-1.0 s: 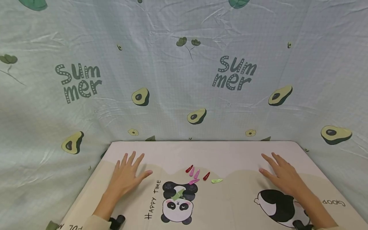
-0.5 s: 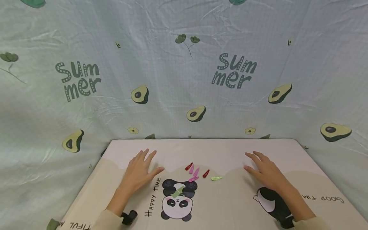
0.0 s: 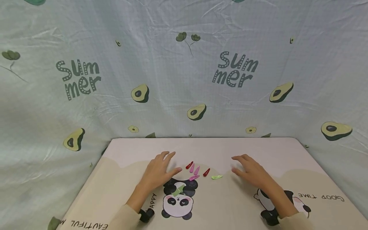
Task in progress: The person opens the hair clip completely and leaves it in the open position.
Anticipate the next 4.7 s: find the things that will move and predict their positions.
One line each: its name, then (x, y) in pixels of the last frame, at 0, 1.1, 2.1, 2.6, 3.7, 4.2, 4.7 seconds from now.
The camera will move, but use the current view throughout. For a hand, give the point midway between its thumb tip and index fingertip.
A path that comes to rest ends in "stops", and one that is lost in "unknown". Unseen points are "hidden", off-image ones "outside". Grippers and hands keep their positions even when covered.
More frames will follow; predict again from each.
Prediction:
light green snap hair clip: (217, 177) (217, 177) (218, 175) (215, 170) (206, 164) (204, 165) (203, 165)
left hand: (176, 161) (210, 174) (211, 176) (208, 171) (199, 164) (197, 166) (196, 166)
right hand: (229, 164) (220, 174) (220, 175) (217, 171) (208, 164) (206, 164) (205, 165)

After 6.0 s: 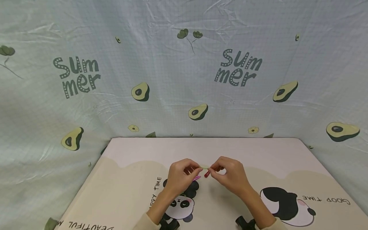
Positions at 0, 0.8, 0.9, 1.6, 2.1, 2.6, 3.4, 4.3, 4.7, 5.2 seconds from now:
light green snap hair clip: (205, 169) (204, 167) (204, 167) (204, 167) (204, 167) (203, 167) (205, 166) (217, 155) (225, 153) (230, 155)
left hand: (198, 168) (197, 167) (197, 167) (197, 167) (197, 168) (196, 167) (198, 167) (209, 156) (217, 153) (223, 155)
right hand: (208, 170) (207, 169) (207, 169) (208, 169) (208, 170) (206, 170) (208, 168) (220, 157) (228, 155) (233, 158)

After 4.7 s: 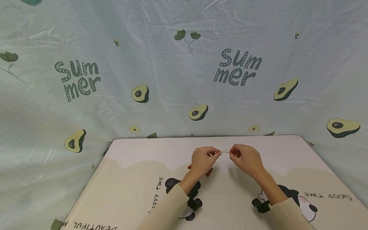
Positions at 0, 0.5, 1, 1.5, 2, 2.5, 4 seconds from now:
light green snap hair clip: (225, 152) (231, 154) (232, 158) (232, 158) (232, 158) (231, 158) hidden
left hand: (218, 152) (224, 154) (224, 158) (225, 159) (225, 159) (223, 156) (202, 174)
right hand: (229, 154) (234, 157) (235, 160) (235, 161) (235, 161) (235, 157) (211, 167)

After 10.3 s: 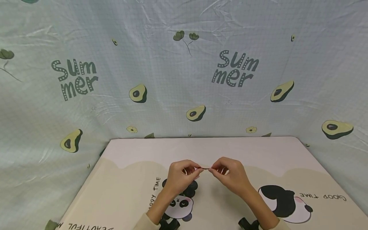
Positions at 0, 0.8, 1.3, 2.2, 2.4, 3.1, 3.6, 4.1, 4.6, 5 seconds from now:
red snap hair clip: (205, 169) (205, 169) (205, 170) (204, 171) (204, 171) (204, 170) (205, 170) (205, 169) (209, 165) (219, 158)
left hand: (199, 169) (199, 169) (199, 170) (197, 172) (198, 172) (197, 171) (198, 171) (199, 171) (202, 167) (211, 160)
right hand: (208, 170) (209, 171) (209, 172) (208, 176) (208, 175) (208, 173) (207, 173) (208, 172) (213, 167) (222, 161)

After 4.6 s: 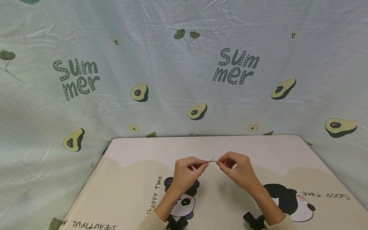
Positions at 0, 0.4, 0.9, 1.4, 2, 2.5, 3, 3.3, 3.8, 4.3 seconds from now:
red snap hair clip: (212, 162) (221, 154) (229, 155) (232, 161) (232, 164) stops
left hand: (205, 164) (214, 157) (222, 156) (225, 162) (225, 164) (225, 164) (224, 163) (221, 160) (210, 157) (196, 162)
right hand: (216, 164) (225, 158) (233, 157) (235, 163) (236, 168) (236, 168) (236, 166) (234, 163) (225, 161) (212, 165)

